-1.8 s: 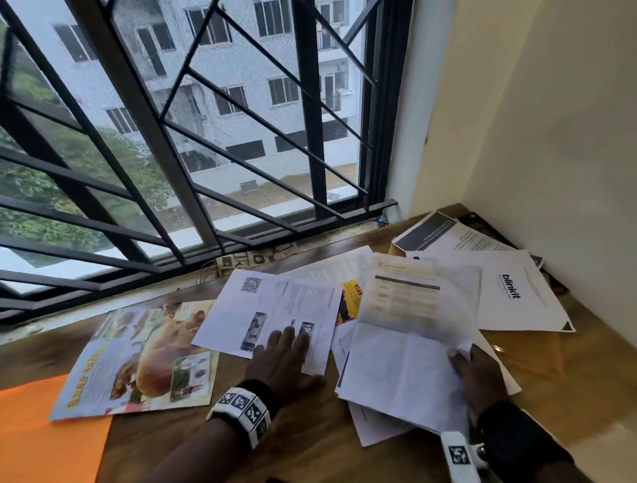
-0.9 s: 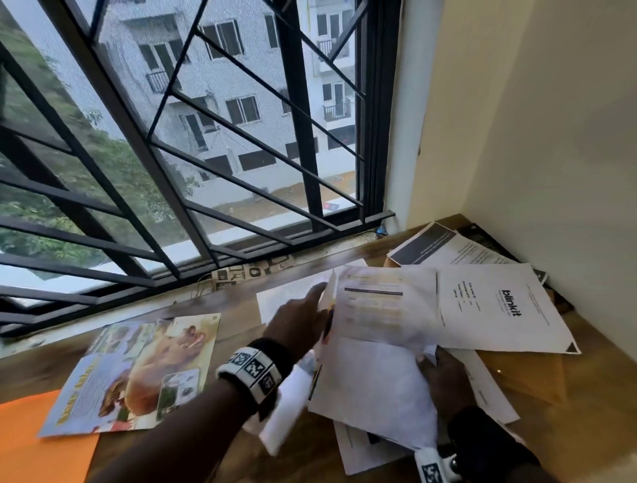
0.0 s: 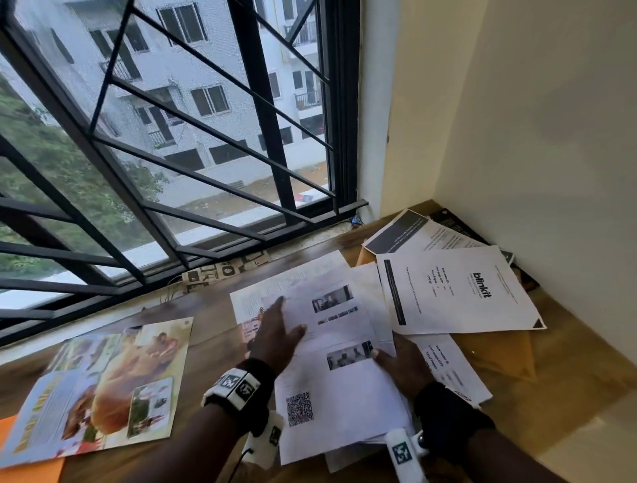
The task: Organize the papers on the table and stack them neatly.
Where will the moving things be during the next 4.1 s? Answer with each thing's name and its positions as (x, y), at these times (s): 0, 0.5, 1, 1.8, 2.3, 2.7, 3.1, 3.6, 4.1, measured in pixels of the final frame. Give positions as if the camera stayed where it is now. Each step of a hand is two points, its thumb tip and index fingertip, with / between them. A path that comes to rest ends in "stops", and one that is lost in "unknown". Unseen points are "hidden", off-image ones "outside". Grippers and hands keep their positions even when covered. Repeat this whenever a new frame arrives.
stack of white papers: (372, 319) (286, 343) (242, 344) (223, 350) (172, 381) (177, 403) (203, 404) (209, 403) (211, 409)
white sheet with QR code and photos: (333, 361) (280, 344) (239, 348) (223, 350) (172, 381) (177, 403) (203, 404) (209, 403) (211, 409)
blinkit sheet with shopping bag drawing: (443, 373) (443, 373) (443, 373) (443, 373) (332, 451) (333, 463) (336, 455) (344, 461) (349, 451)
left hand: (305, 326)/(284, 295) (224, 327)/(231, 318) (211, 366)/(206, 338) (201, 368)/(198, 359) (151, 400)/(148, 392) (151, 416)/(151, 409) (174, 413)/(175, 403) (181, 407)/(181, 398) (173, 416)/(185, 397)
right hand: (373, 351)/(371, 334) (331, 340)/(321, 320) (297, 340)/(294, 314) (352, 363)/(344, 356) (341, 464)/(351, 442) (356, 412)/(391, 386) (340, 425)/(397, 382) (341, 399)/(387, 367) (361, 392)/(387, 349)

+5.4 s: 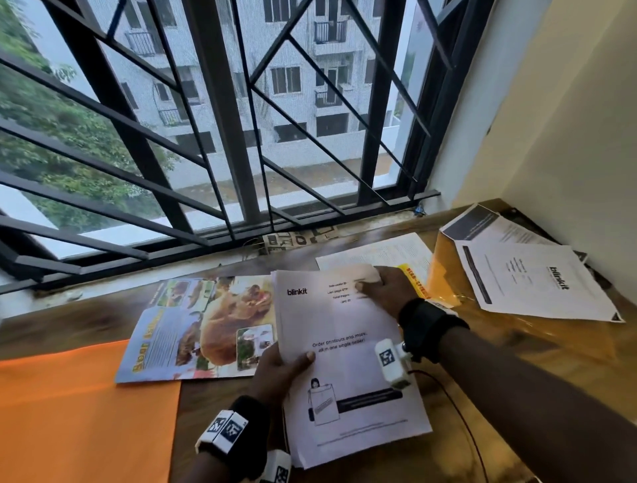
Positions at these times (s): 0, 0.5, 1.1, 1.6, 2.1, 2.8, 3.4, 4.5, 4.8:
stack of white papers: (340, 364) (358, 333) (448, 291) (446, 301) (406, 331) (405, 344) (423, 359) (412, 342) (413, 343)
blinkit sheet with shopping bag drawing: (343, 361) (362, 330) (468, 290) (467, 297) (420, 328) (416, 342) (453, 404) hidden hidden
blinkit cover sheet with black bar: (532, 281) (532, 281) (532, 281) (532, 281) (534, 280) (529, 279) (399, 328) (405, 344) (409, 344)
left hand: (313, 352)/(311, 347) (331, 338)/(329, 327) (438, 319)/(434, 303) (420, 315)/(424, 307) (385, 331)/(383, 332) (383, 342)/(378, 343) (362, 318)/(375, 323) (384, 335)/(383, 337) (382, 339)/(377, 340)
right hand: (359, 287)/(360, 279) (399, 317)/(395, 308) (489, 294)/(480, 276) (494, 282)/(481, 275) (481, 312)/(489, 270) (501, 281)/(493, 283) (467, 359)/(451, 361) (446, 330)/(434, 308) (461, 281)/(462, 268)

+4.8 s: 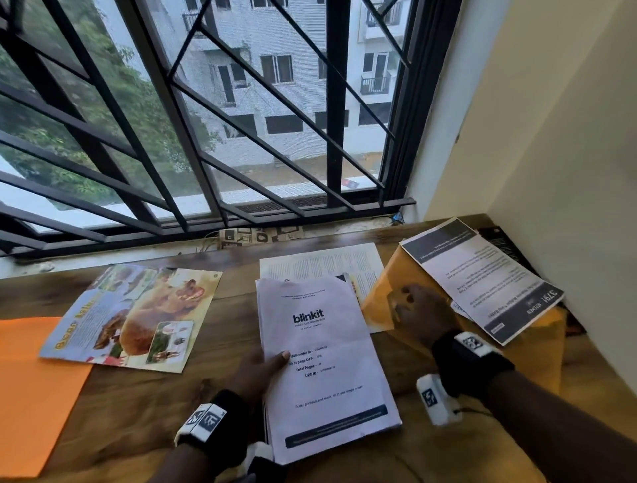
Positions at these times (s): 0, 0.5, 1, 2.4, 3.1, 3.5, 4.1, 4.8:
stack of white papers: (323, 364) (324, 364) (325, 359) (314, 378) (325, 364) (312, 355) (248, 317) (245, 314)
blinkit cover sheet with black bar: (325, 364) (327, 364) (327, 359) (306, 400) hidden hidden hidden hidden
3791 Kitchen sheet with dark bands: (481, 279) (483, 270) (483, 271) (368, 345) (326, 359) (307, 359) (227, 330) (222, 323)
left hand: (288, 355)/(289, 355) (294, 350)/(291, 352) (291, 353)/(290, 352) (295, 355)/(294, 353) (293, 349)/(293, 346) (275, 353)/(281, 340) (203, 307)/(211, 288) (204, 299)/(207, 276)
right hand: (393, 305)/(402, 290) (436, 283)/(451, 271) (439, 283)/(441, 279) (413, 356)/(415, 357) (381, 323)/(376, 317) (351, 317)/(365, 297) (297, 303)/(303, 283) (315, 276)/(308, 262)

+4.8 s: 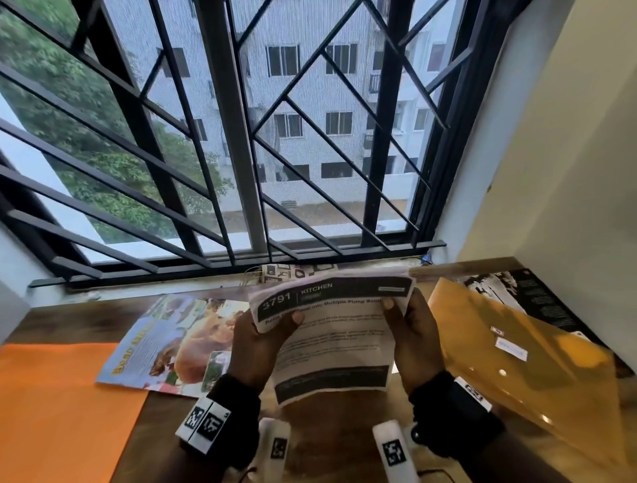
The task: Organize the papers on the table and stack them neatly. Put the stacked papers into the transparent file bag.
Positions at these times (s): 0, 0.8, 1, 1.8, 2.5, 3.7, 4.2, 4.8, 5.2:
stack of white papers: (333, 334) (332, 331) (332, 332) (280, 393) (214, 381) (230, 382) stops
3791 Kitchen sheet with dark bands: (333, 336) (332, 334) (332, 335) (280, 393) (214, 381) (230, 382) stops
left hand: (297, 318)/(297, 299) (301, 359)/(302, 347) (302, 366)/(301, 350) (261, 434)/(253, 414) (174, 413)/(174, 388) (227, 404)/(216, 382) (379, 399)/(374, 374) (454, 413)/(446, 387) (457, 390)/(453, 367)
right hand: (389, 302)/(381, 290) (374, 340)/(375, 330) (377, 349)/(377, 338) (338, 400)/(331, 397) (268, 399)/(269, 400) (297, 407)/(311, 388) (444, 400)/(454, 385) (497, 388)/(508, 360) (505, 387)/(499, 351)

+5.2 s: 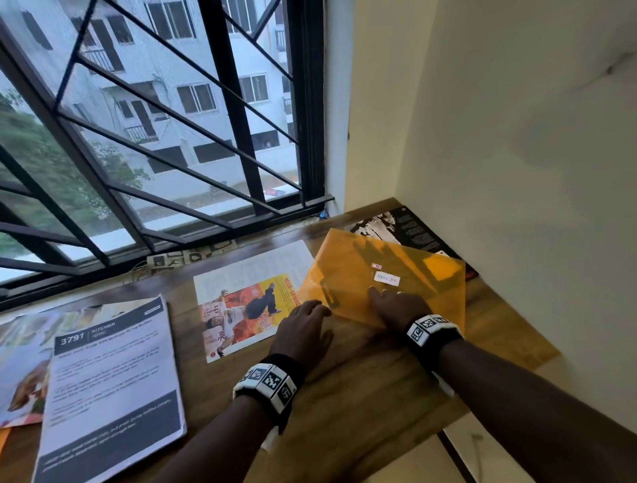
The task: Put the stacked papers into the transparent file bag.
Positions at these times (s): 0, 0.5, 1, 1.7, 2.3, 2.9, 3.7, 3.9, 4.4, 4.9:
transparent orange file bag: (386, 284) (368, 293) (330, 302) (259, 314) (52, 427) outside outside stops
left hand: (332, 329)/(329, 310) (334, 302)/(338, 296) (317, 306)/(319, 300) (185, 314)/(167, 299) outside outside (42, 372)/(31, 362) (68, 362)/(50, 361) (71, 355)/(53, 370) (81, 354)/(68, 354)
right hand: (379, 314)/(373, 285) (373, 319)/(364, 292) (365, 285)/(354, 302) (268, 275)/(255, 281) (20, 382)/(27, 379) outside (104, 435)/(121, 370) stops

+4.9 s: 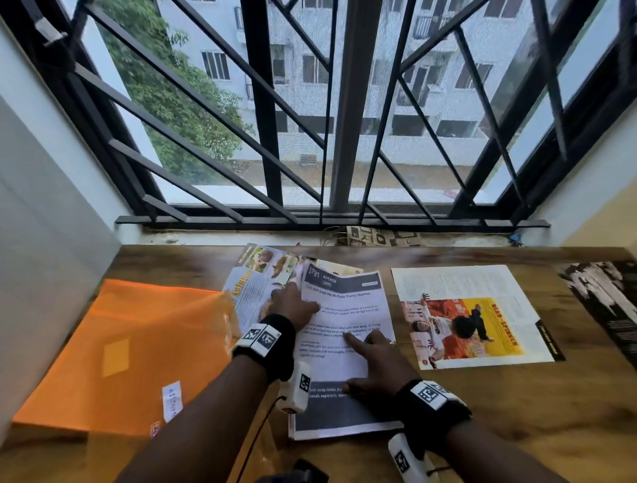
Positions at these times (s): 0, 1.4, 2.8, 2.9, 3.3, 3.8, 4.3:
stack of white papers: (341, 349) (365, 279) (334, 335) (321, 354) (317, 378) (347, 368) (314, 373)
3791 Kitchen sheet with dark bands: (341, 349) (365, 281) (334, 335) (321, 354) (317, 378) (347, 368) (314, 373)
transparent orange file bag: (172, 393) (172, 393) (172, 393) (172, 393) (172, 393) (182, 404) (161, 414)
left hand: (322, 304)/(302, 296) (323, 286)/(320, 273) (298, 330)/(297, 318) (288, 346)/(287, 335) (248, 377)/(251, 382) (253, 416)/(245, 371) (227, 409)/(213, 377)
right hand: (342, 386)/(347, 328) (404, 282)/(405, 274) (380, 322)/(378, 320) (371, 333)/(366, 332) (363, 361)/(360, 358) (389, 356)/(385, 349) (350, 346)/(344, 344)

